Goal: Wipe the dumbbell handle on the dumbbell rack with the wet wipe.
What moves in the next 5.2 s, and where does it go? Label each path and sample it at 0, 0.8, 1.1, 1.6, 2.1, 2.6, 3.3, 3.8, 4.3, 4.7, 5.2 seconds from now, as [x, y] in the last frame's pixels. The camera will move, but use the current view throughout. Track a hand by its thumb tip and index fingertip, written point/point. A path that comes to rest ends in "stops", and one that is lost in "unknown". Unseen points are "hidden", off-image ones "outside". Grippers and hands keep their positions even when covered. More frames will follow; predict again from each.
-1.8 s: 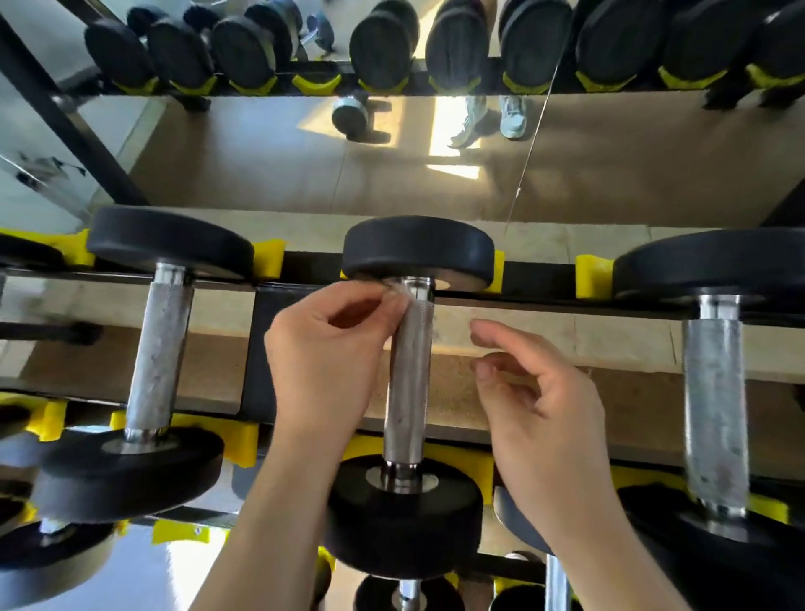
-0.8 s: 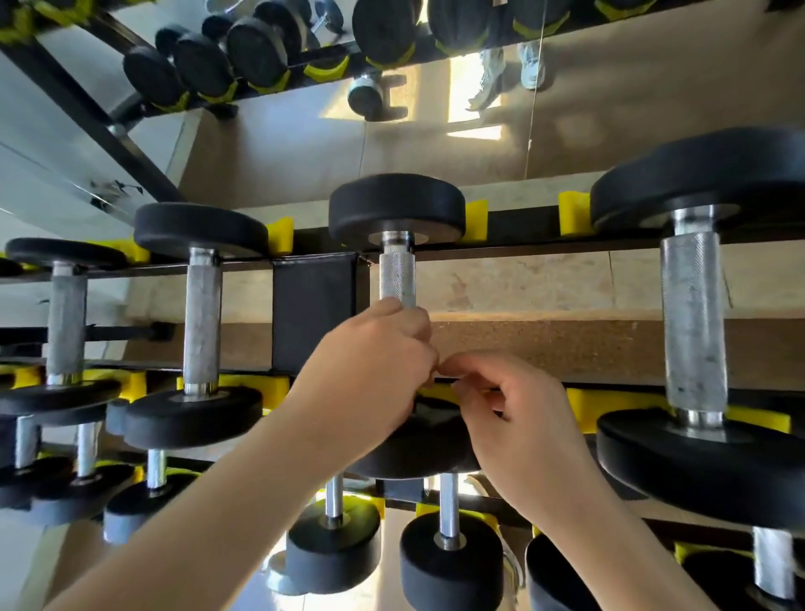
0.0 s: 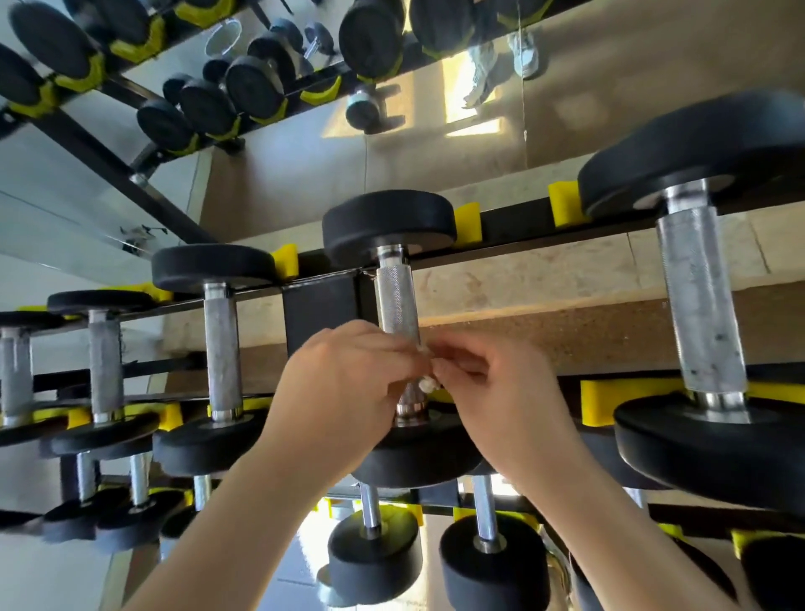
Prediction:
small crumpled wet wipe: [428, 382] [406, 302] [410, 318] [409, 317] [448, 327] [414, 346] [383, 281] [378, 330] [373, 382] [387, 371] [386, 376]
left hand: [401, 372]/[435, 373] [384, 383]/[398, 343] [381, 340]/[390, 301] [389, 334]/[398, 293] [428, 348]/[431, 334] [354, 299]/[357, 323] [377, 291]/[381, 280] [354, 398]/[373, 383] [356, 397]/[372, 385] [396, 358]/[396, 344] [379, 378]/[382, 364]
right hand: [425, 363]/[411, 338] [412, 300]/[406, 294] [412, 317]/[407, 313] [402, 318]/[398, 320] [462, 326]/[446, 318] [410, 365]/[408, 358] [390, 280]/[386, 268] [415, 396]/[398, 374] [385, 406]/[388, 395] [399, 346]/[383, 351] [422, 400]/[402, 391]

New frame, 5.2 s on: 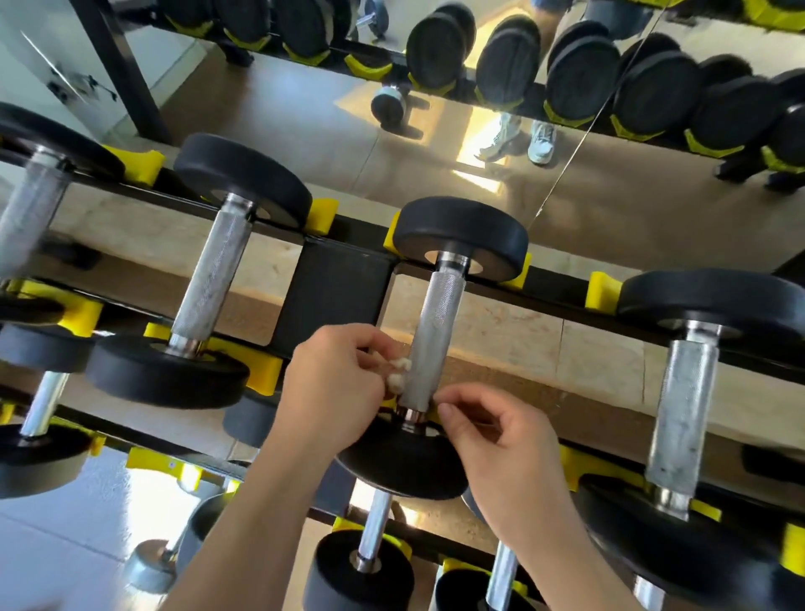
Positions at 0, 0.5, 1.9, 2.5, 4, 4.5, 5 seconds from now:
small crumpled wet wipe: [398, 374] [406, 357] [432, 346] [446, 356] [459, 317] [459, 325] hidden
left hand: [386, 373]/[402, 362] [421, 360]/[432, 352] [418, 351]/[428, 324] [383, 323]/[390, 348] [435, 360]/[417, 338] [365, 307]/[377, 345] unknown
right hand: [436, 411]/[424, 397] [435, 400]/[438, 360] [446, 353]/[443, 347] [440, 356]/[448, 351] [447, 315]/[446, 301] [470, 327]/[454, 313] unknown

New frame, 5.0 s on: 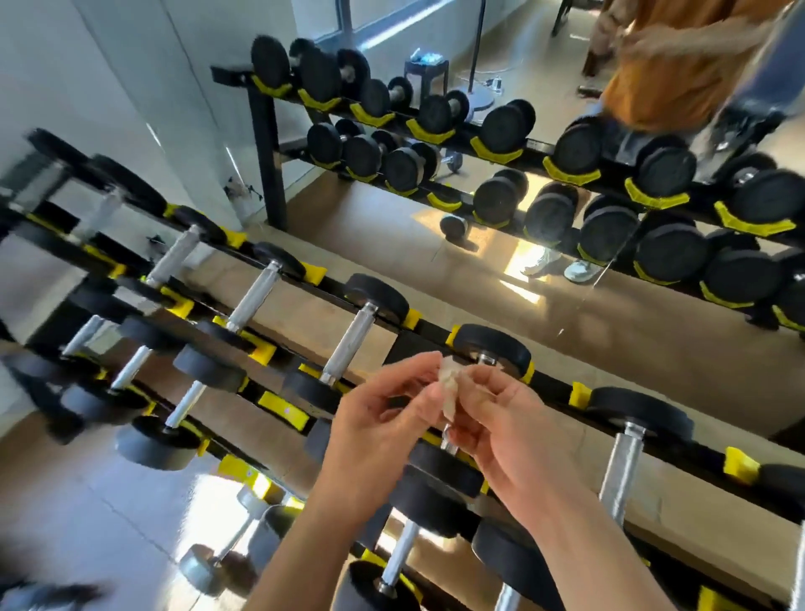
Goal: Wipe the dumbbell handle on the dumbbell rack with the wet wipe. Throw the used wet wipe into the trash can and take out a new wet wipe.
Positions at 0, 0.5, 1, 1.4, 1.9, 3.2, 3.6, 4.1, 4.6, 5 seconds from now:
small crumpled wet wipe: [449, 383] outside hidden hidden outside hidden hidden hidden hidden hidden
blue and white wet wipe pack: [428, 58] [428, 58] [428, 58] [428, 58] [428, 58] outside outside outside outside outside
left hand: [441, 391]/[450, 365] outside unknown
right hand: [462, 375]/[439, 378] outside unknown

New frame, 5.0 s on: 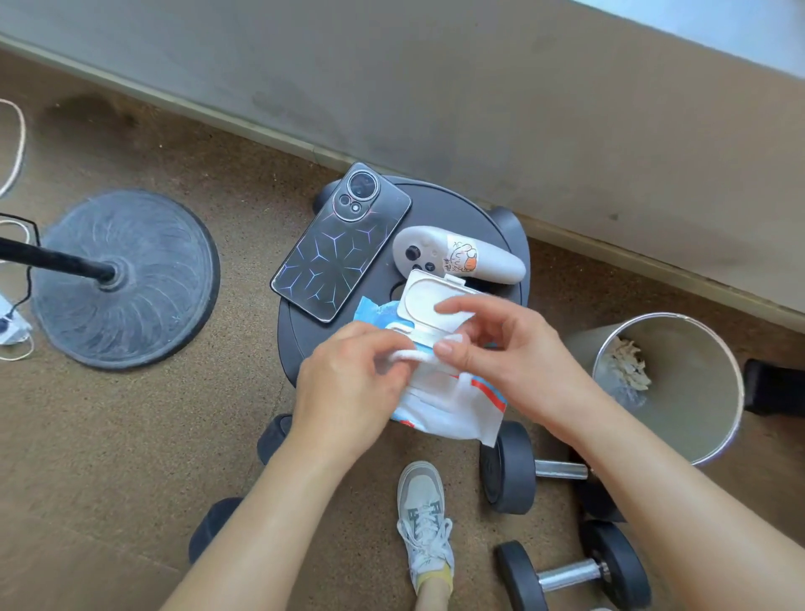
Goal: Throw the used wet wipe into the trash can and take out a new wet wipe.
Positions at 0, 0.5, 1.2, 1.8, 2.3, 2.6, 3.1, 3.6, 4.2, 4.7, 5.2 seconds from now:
white wet wipe: [421, 358] [437, 360] [448, 361] [397, 332] [377, 404] [427, 405] [333, 439] [359, 434] [388, 428] [382, 405] [361, 439]
torn piece of white wet wipe: hidden hidden hidden hidden hidden hidden [569, 465] [532, 386] [416, 356] hidden hidden
blue and white wet wipe pack: [428, 373] [430, 377] [435, 369] [435, 369] [435, 369] [435, 369] [435, 369] [431, 364] [428, 355] [428, 355] [419, 348]
left hand: [407, 359]/[418, 351] [441, 360]/[422, 357] [414, 341]/[429, 339] [332, 289]/[352, 290] [270, 307]/[302, 323] [323, 332]/[340, 336] [355, 346]/[356, 355] [443, 359]/[408, 343] [417, 358]/[413, 361] [389, 329]/[392, 336] [363, 417]/[393, 375]
right hand: [433, 352]/[436, 324] [443, 347]/[449, 355] [460, 362]/[456, 361] [468, 356]/[478, 369] [511, 350]/[498, 350] [536, 368]/[529, 366] [558, 440]/[561, 492] [533, 387]/[534, 345] [430, 367]/[413, 354] [435, 358]/[409, 327] [446, 424]/[431, 377]

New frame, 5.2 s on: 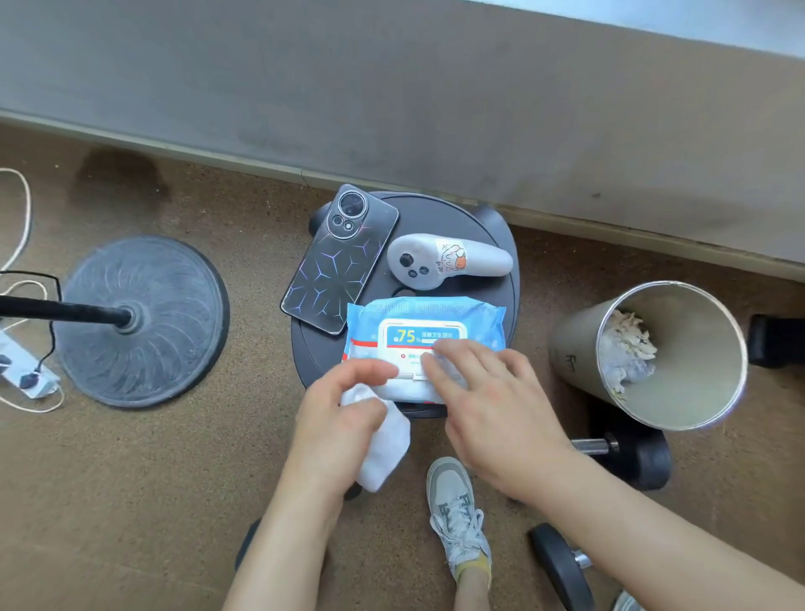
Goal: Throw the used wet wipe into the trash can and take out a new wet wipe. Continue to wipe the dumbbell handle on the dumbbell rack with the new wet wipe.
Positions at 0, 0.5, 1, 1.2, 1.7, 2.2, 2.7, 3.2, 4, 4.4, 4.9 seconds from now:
white wet wipe: [381, 435] [502, 442] hidden hidden hidden hidden hidden hidden hidden hidden hidden
left hand: [380, 415]/[403, 373] [493, 419]/[475, 371] unknown
right hand: [458, 413]/[439, 372] [517, 443]/[501, 426] unknown

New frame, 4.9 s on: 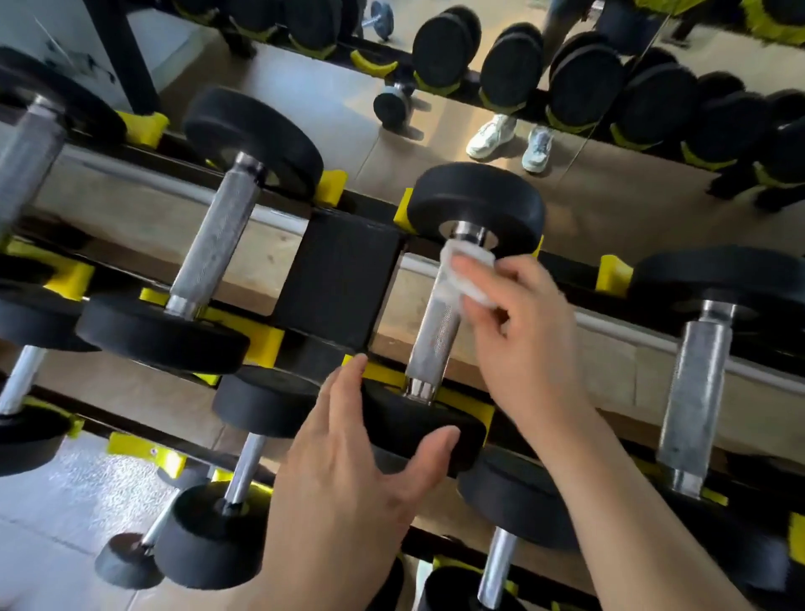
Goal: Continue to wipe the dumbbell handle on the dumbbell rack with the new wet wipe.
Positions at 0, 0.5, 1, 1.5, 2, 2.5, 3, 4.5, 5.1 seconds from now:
white wet wipe: [460, 273] [439, 318] [465, 270] [425, 321] [448, 300] [447, 290] [422, 360] [418, 356] [409, 360]
black dumbbell with chrome handle: [441, 315] [446, 308] [440, 314] [435, 302] [434, 305] [431, 307] [431, 297] [443, 305] [434, 301]
left hand: [471, 441]/[363, 331] [477, 447]/[451, 399] [463, 437]/[459, 401] [425, 454]/[445, 412] [425, 474]/[440, 392] [471, 479]/[459, 415] [405, 477]/[423, 394] [502, 452]/[413, 335] [465, 455]/[396, 327]
right hand: [466, 300]/[455, 256] [443, 334]/[423, 310] [493, 260]/[481, 233] [431, 324]/[417, 314] [453, 289]/[441, 277] [442, 269]/[429, 263] [422, 366]/[403, 352] [433, 347]/[423, 349] [423, 337]/[411, 340]

